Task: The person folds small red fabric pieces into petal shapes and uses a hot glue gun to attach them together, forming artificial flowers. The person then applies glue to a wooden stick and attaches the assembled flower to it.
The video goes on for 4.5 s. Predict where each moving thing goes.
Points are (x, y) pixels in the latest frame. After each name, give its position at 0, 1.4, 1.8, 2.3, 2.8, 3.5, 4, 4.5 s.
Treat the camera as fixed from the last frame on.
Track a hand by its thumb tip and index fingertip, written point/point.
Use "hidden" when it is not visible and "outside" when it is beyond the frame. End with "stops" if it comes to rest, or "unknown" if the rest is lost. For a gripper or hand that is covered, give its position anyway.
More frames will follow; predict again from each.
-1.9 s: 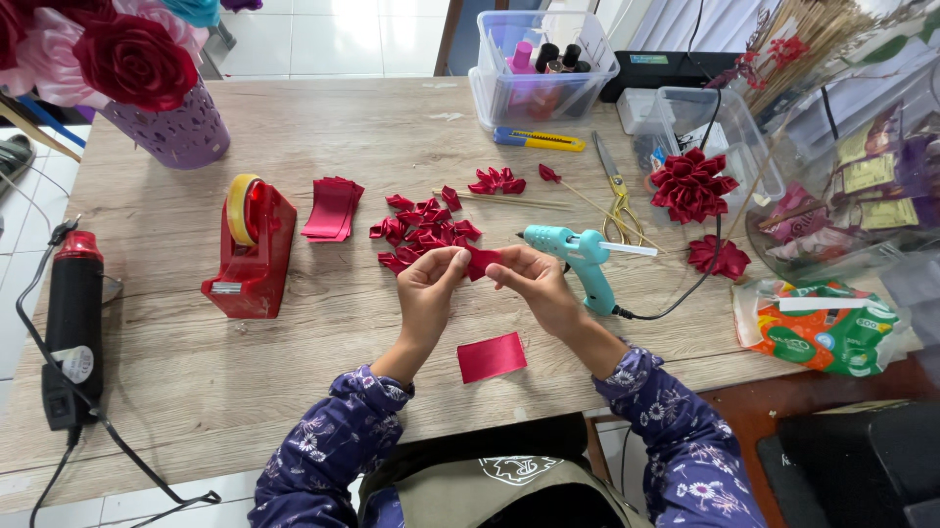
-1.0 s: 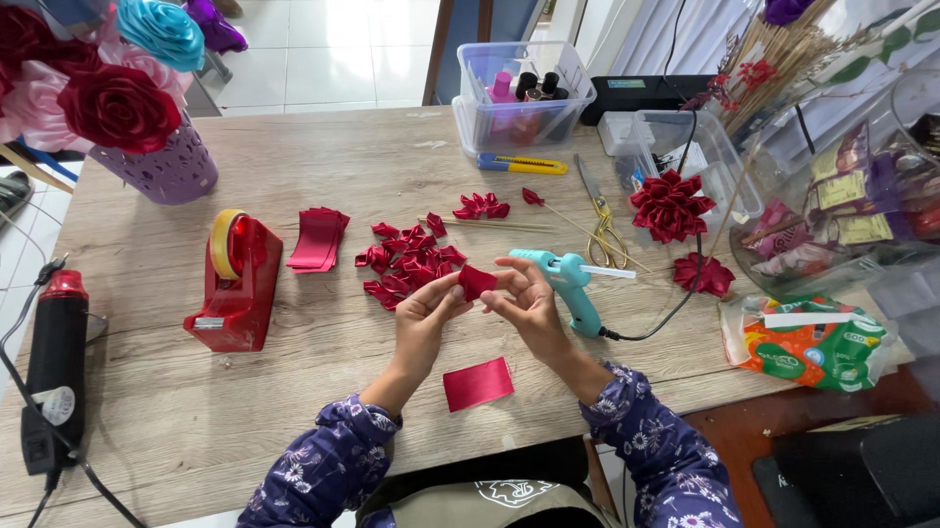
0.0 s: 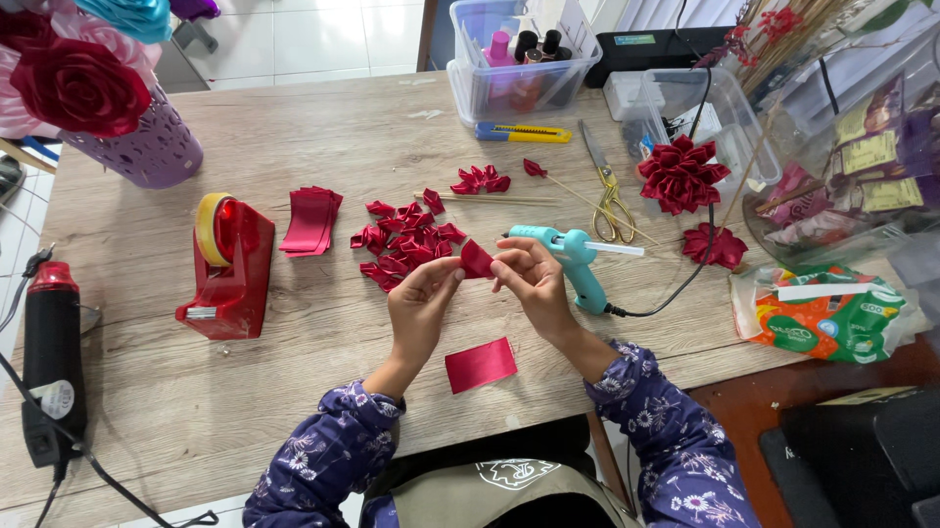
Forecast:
turquoise hot glue gun: (567, 252) (567, 252) (567, 252) (559, 253) (540, 281) (540, 281) (542, 284) (528, 291)
folded red satin petal: (476, 260) (477, 283) (475, 276) (458, 257) stops
left hand: (465, 272)/(461, 256) (465, 283)/(470, 273) (467, 281)/(471, 265) (452, 272)/(447, 249) stops
right hand: (494, 264)/(499, 244) (488, 277)/(484, 277) (488, 294)/(494, 261) (527, 268)/(545, 254) (513, 288)/(535, 294) (515, 287)/(537, 294) (518, 296)/(539, 302) (505, 301)/(526, 303)

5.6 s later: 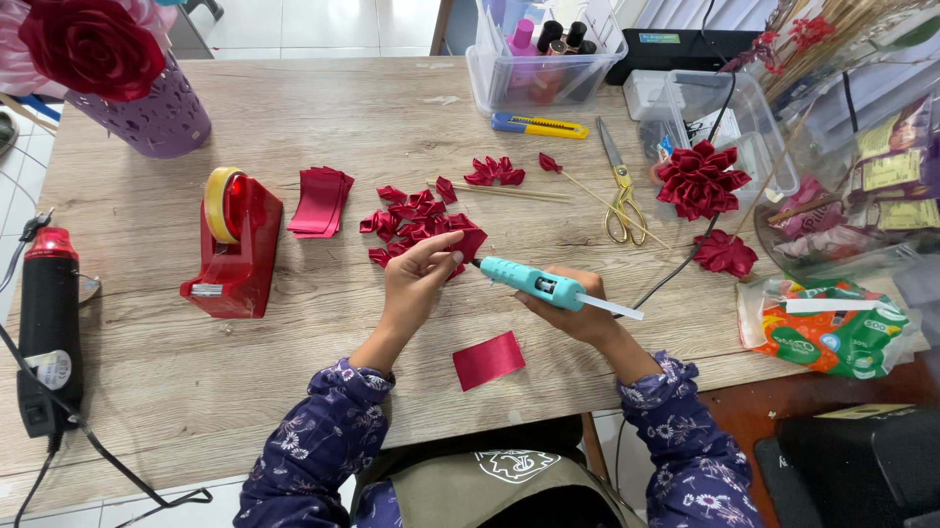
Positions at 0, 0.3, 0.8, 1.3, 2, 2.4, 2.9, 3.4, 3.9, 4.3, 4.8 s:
turquoise hot glue gun: (546, 287) (549, 285) (547, 287) (586, 246) stops
folded red satin petal: (468, 245) (467, 244) (470, 246) (471, 247) (483, 260) (479, 269) (482, 274) (479, 275) (484, 281) (487, 287) (488, 291)
left hand: (462, 260)/(459, 237) (462, 258)/(459, 236) (466, 258)/(462, 234) (460, 254)/(462, 234) (476, 265)/(466, 228) (476, 272)/(466, 246) (475, 274)/(464, 243) (475, 274)/(468, 248) (489, 277)/(492, 259) (492, 285)/(501, 264) (494, 295)/(497, 269)
right hand: (523, 294)/(541, 296) (523, 293)/(542, 297) (522, 295)/(538, 296) (548, 252)/(575, 243) (497, 260)/(498, 252) (490, 268)/(490, 263) (497, 273)/(492, 266) (494, 276)/(487, 266) (493, 285)/(485, 273) (497, 294)/(492, 274) (498, 298)/(502, 276)

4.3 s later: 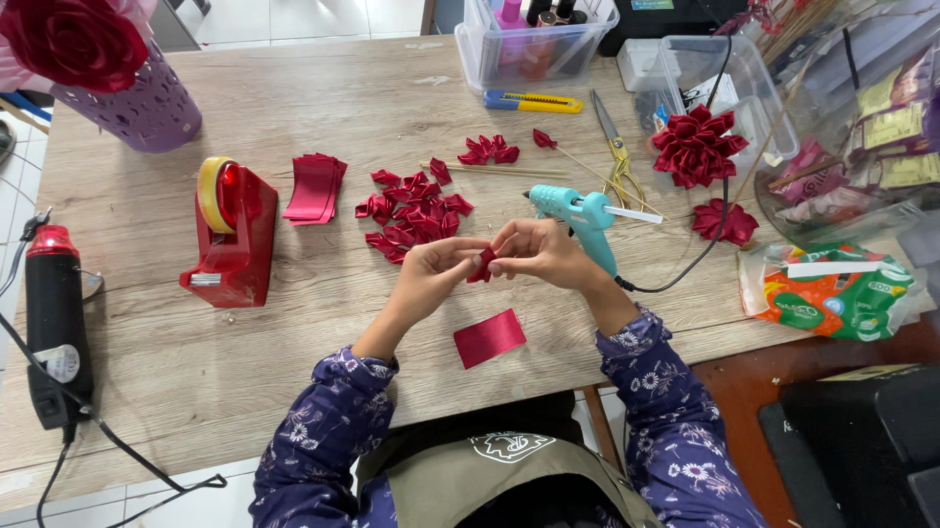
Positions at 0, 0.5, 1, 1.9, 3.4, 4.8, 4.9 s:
left hand: (487, 262)/(495, 241) (490, 272)/(493, 246) (483, 270)/(481, 238) (481, 266)/(478, 249) (475, 248)/(476, 237) stops
right hand: (493, 271)/(488, 252) (494, 275)/(498, 252) (491, 266)/(500, 245) (490, 270)/(489, 266) (481, 247)/(481, 243) (497, 232)/(493, 255) (538, 221)/(496, 256)

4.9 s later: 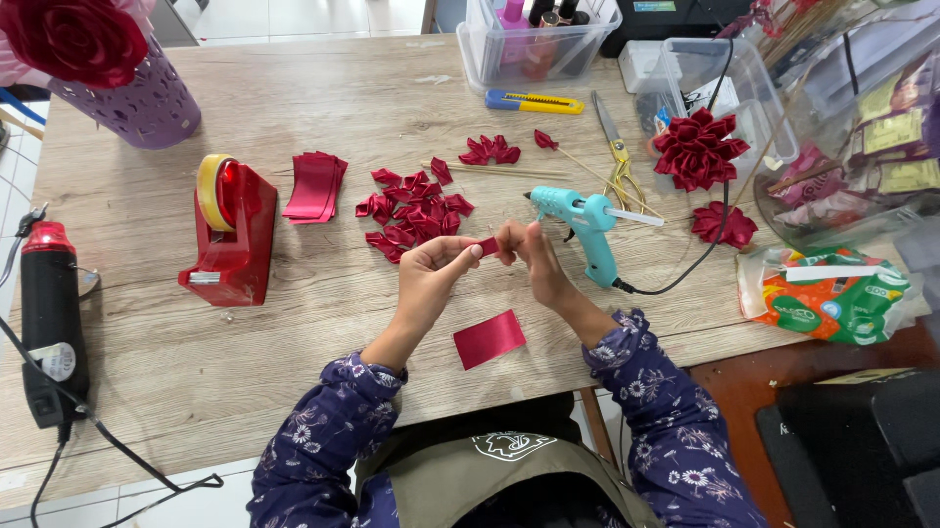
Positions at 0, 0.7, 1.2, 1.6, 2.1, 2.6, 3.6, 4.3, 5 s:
red satin ribbon piece: (489, 339) (489, 339) (489, 339) (489, 339) (491, 332) (482, 258) (475, 241) (485, 235) (490, 238)
left hand: (482, 250)/(476, 241) (483, 250)/(477, 241) (482, 251)/(476, 241) (480, 248)/(476, 237) (421, 211)/(404, 190) (481, 265)/(477, 232) (482, 260)/(453, 205) (478, 248)/(479, 229) (484, 256)/(484, 230)
right hand: (540, 222)/(497, 257) (486, 237)/(491, 261) (489, 236)/(490, 259) (486, 236)/(490, 260) (488, 330)/(488, 307) (486, 254)/(490, 241) (476, 248)/(479, 237) (483, 246)/(488, 245) (482, 244)/(486, 241)

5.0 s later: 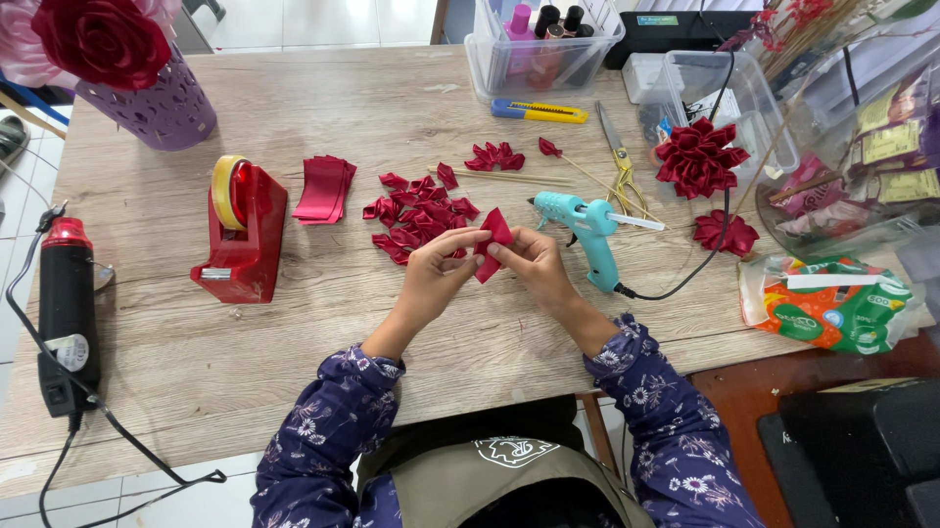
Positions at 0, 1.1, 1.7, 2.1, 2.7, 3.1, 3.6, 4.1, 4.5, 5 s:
turquoise hot glue gun: (587, 221) (575, 222) (562, 239) stops
red satin ribbon piece: (492, 241) (473, 232) (477, 233) (478, 235) (477, 233) (476, 231) (473, 230) stops
left hand: (485, 259)/(486, 233) (463, 245)/(469, 223) (463, 248)/(476, 230) (464, 249)/(478, 229) (464, 248)/(477, 229) (462, 246)/(475, 227) (459, 245)/(471, 224) stops
right hand: (485, 247)/(488, 244) (550, 240)/(544, 234) (533, 245)/(554, 265) (534, 242)/(557, 262) (532, 242)/(558, 263) (535, 245)/(559, 266) stops

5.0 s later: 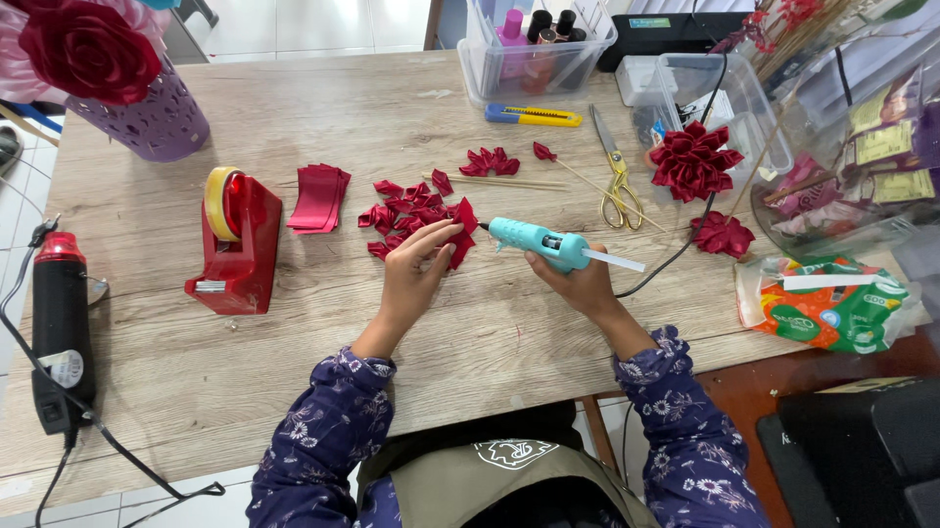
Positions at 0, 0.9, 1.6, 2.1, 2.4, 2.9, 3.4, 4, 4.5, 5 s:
turquoise hot glue gun: (552, 245) (566, 227) stops
red satin ribbon piece: (463, 232) (466, 231) (464, 226) (471, 232) (469, 230) (472, 232) (472, 229) (481, 233) (488, 240) (488, 244)
left hand: (450, 245)/(460, 226) (459, 247)/(457, 222) (464, 249)/(455, 223) (463, 250)/(461, 228) (464, 250)/(459, 226) (464, 248)/(460, 229) (465, 250)/(464, 235) (470, 255)/(473, 236) (472, 257)/(458, 229) (477, 258)/(472, 232)
right hand: (527, 255)/(557, 271) (540, 250)/(567, 254) (474, 280)/(453, 273) (485, 271)/(475, 259) (481, 269)/(475, 261) (483, 272)/(475, 261) (476, 257)/(478, 249) (482, 247)/(483, 241) (482, 247)/(509, 213) (479, 252)/(483, 240)

